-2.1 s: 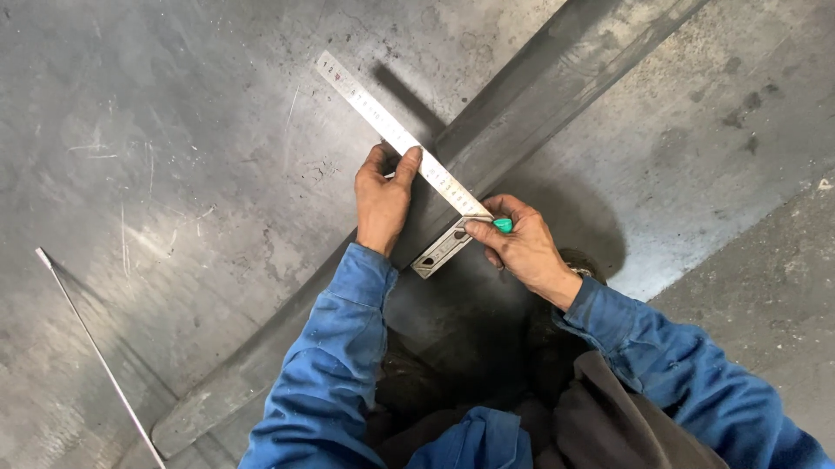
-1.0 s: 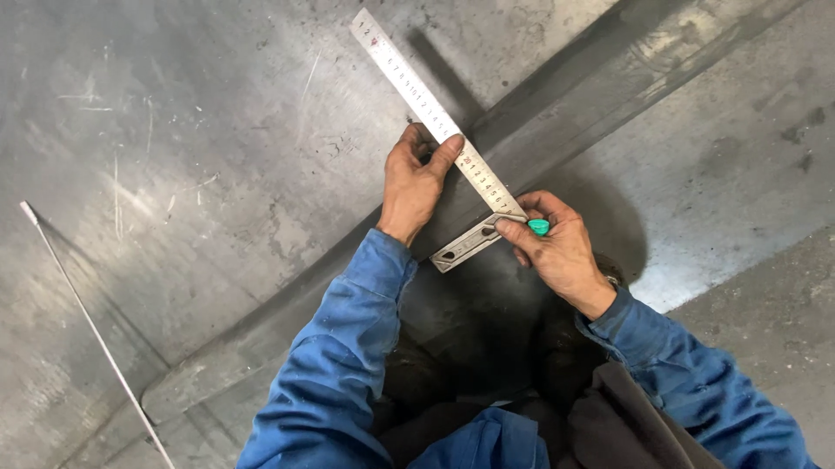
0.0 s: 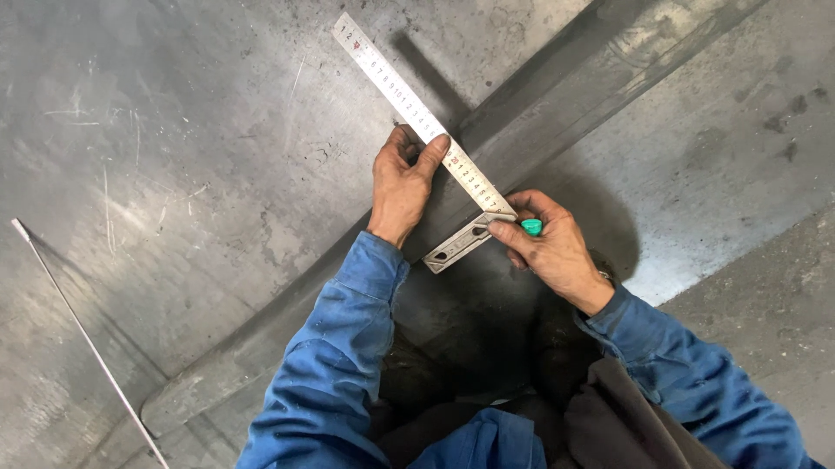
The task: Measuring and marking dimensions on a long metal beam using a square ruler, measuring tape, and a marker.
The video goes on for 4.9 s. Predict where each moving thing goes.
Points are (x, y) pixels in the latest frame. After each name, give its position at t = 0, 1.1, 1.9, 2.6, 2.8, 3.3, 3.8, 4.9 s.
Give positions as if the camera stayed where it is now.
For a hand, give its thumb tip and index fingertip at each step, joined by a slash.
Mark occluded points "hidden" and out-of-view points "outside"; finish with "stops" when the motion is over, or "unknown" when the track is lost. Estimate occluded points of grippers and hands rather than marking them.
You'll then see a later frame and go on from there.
steel square ruler: (440, 139) (438, 139) (437, 139) (437, 140) (436, 140) (436, 137) (423, 137) (796, 203)
green marker pen: (530, 227) (552, 218) (531, 222) (540, 224) (540, 222) (536, 213) (579, 241) (746, 258)
long dark metal beam: (481, 151) (481, 151) (481, 151) (481, 151) (481, 151) (481, 151) (481, 151) (465, 178)
left hand: (449, 140)/(438, 142) (448, 142)/(439, 141) (447, 141)/(438, 140) (447, 142)/(437, 142) (447, 141)/(436, 143) (446, 141)/(436, 144) (442, 150)/(435, 139) (488, 223)/(414, 170)
right hand: (495, 229)/(503, 210) (527, 225)/(544, 210) (522, 218)/(525, 214) (529, 219)/(534, 216) (530, 219)/(533, 216) (523, 212)/(530, 207) (561, 251)/(582, 223) (788, 218)/(782, 219)

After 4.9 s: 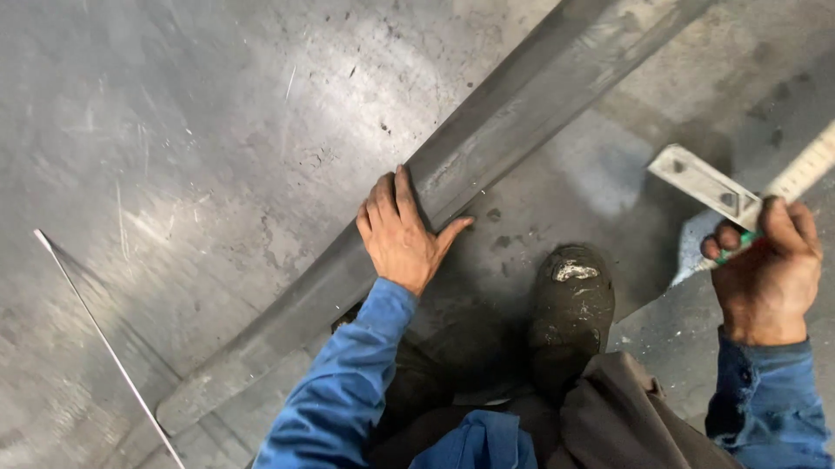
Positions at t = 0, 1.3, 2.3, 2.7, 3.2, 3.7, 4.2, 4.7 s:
steel square ruler: (780, 190) (669, 183) (669, 183) (669, 183) (778, 141) (658, 108) (479, 60) (399, 94)
green marker pen: (733, 248) (544, 57) (558, 54) (564, 53) (705, 194) (667, 200) (600, 210) (457, 247)
long dark metal beam: (450, 176) (418, 136) (406, 125) (429, 122) (422, 119) (434, 105) stops
left hand: (474, 220)/(400, 170) (376, 132)/(372, 120) (366, 104)/(361, 108) (358, 102)/(363, 108) (324, 103)/(334, 100) (314, 109)/(324, 104) (362, 159)/(386, 149) (404, 152)/(339, 78)
right hand: (774, 206)/(768, 207) (539, 70)/outside (529, 51)/outside (546, 59)/outside (682, 198)/(714, 172) unknown

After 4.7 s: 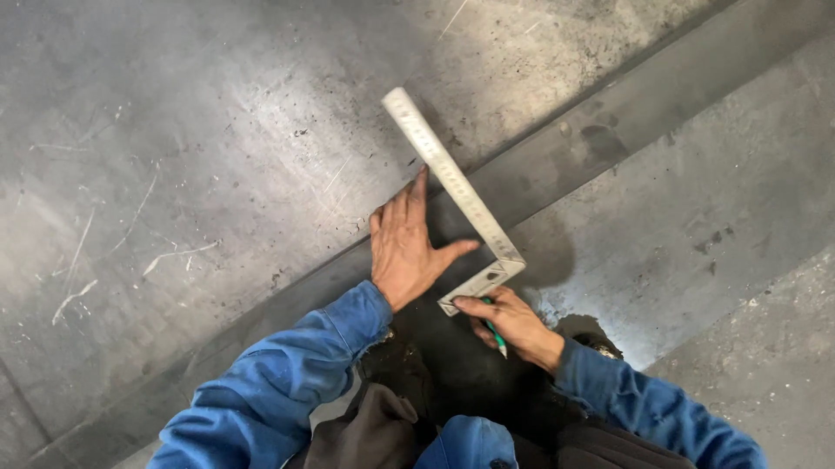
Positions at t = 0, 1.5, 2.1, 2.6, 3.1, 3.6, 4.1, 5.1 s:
steel square ruler: (462, 193) (455, 181) (452, 179) (453, 178) (451, 176) (446, 175) stops
green marker pen: (494, 330) (499, 295) (498, 293) (498, 292) (496, 291) (498, 290) (530, 303) (552, 259)
left hand: (473, 245)/(423, 173) (469, 239)/(448, 163) (469, 238)/(447, 164) (482, 248)/(444, 163) (487, 257)/(445, 163) (454, 298)/(467, 205) (451, 293)/(474, 209) (455, 303)/(472, 213)
right hand: (460, 302)/(460, 310) (467, 262)/(477, 269) (468, 263)/(476, 266) (467, 263)/(477, 266) (467, 265)/(475, 266) (467, 267)/(476, 268) (506, 293)/(503, 271) (561, 267)/(559, 241)

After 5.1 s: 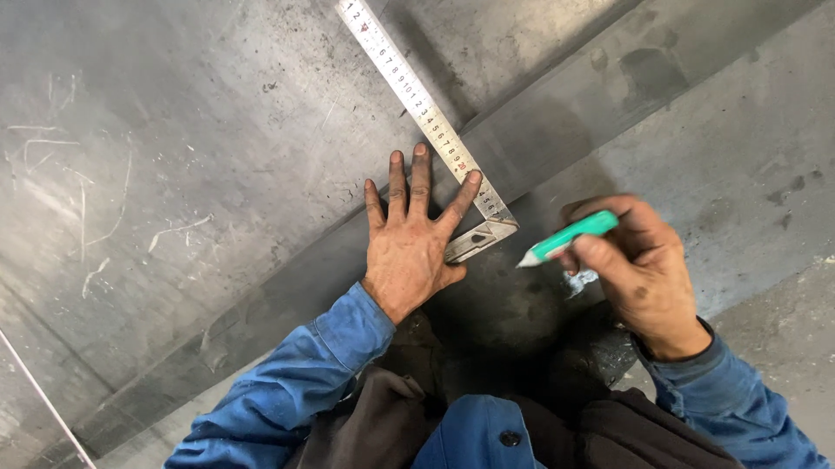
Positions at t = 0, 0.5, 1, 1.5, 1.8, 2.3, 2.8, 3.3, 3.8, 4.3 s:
green marker pen: (569, 238) (548, 219) (537, 217) (541, 225) (544, 221) (539, 221) (558, 235) (548, 240) (542, 236) (541, 234)
right hand: (580, 249)/(580, 214) (521, 230)/(545, 211) (513, 229)/(532, 213) (516, 234)/(534, 218) (518, 231)/(541, 217) (514, 225)/(531, 215) (530, 245)/(554, 228) (533, 242)/(543, 223) (525, 239)/(536, 221) (525, 236)/(534, 219)

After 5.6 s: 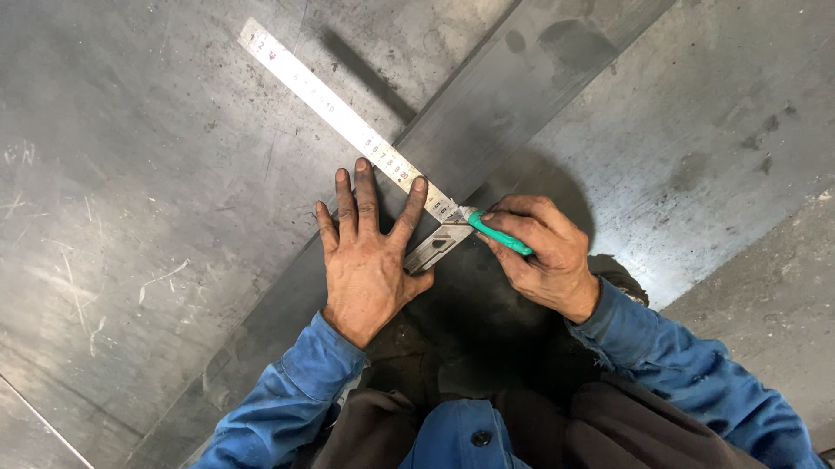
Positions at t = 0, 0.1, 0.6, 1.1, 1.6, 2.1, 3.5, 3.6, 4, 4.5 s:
steel square ruler: (372, 146) (372, 146) (372, 146) (371, 144) (382, 163) (255, 192) (185, 287) (191, 285) (190, 266) (192, 255)
green marker pen: (498, 233) (499, 233) (498, 233) (511, 235) (553, 245) (556, 231) (528, 106) (529, 111) (532, 109) (540, 111)
left hand: (428, 279)/(423, 182) (428, 279)/(423, 181) (428, 279)/(421, 180) (427, 279)/(420, 180) (416, 277)/(385, 198) (302, 223)/(261, 184) (186, 334)/(217, 308) (187, 335)/(216, 304) (182, 325)/(227, 315) (181, 322)/(224, 311)
right hand: (484, 236)/(486, 219) (485, 234)/(487, 219) (483, 235)/(487, 220) (495, 239)/(502, 223) (542, 231)/(542, 240) (522, 231)/(527, 227) (523, 118)/(473, 46) (530, 117)/(476, 46) (534, 121)/(482, 50) (547, 117)/(489, 49)

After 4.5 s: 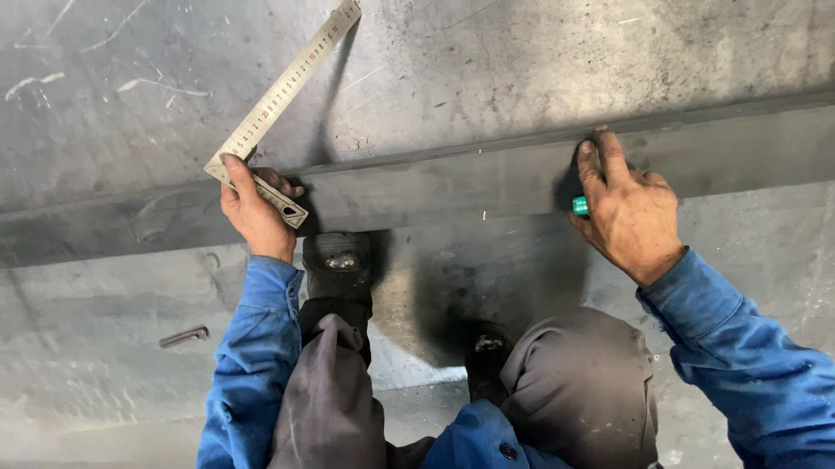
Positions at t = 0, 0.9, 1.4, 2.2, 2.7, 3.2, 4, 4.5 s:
steel square ruler: (269, 111) (454, 204) (469, 206) stops
green marker pen: (581, 206) (576, 212) (576, 214) (576, 213) (573, 217) (554, 201) (507, 178) (504, 179)
left hand: (222, 157)/(256, 173) (460, 162)/(435, 140) (469, 155)/(452, 133) (465, 156)/(455, 127) (463, 160)/(458, 131) stops
right hand: (579, 212)/(584, 148) (578, 217)/(584, 153) (579, 211)/(586, 149) (580, 210)/(586, 147) (585, 211)/(588, 150) (529, 195)/(532, 180) (488, 175)/(496, 163) (487, 174)/(491, 162)

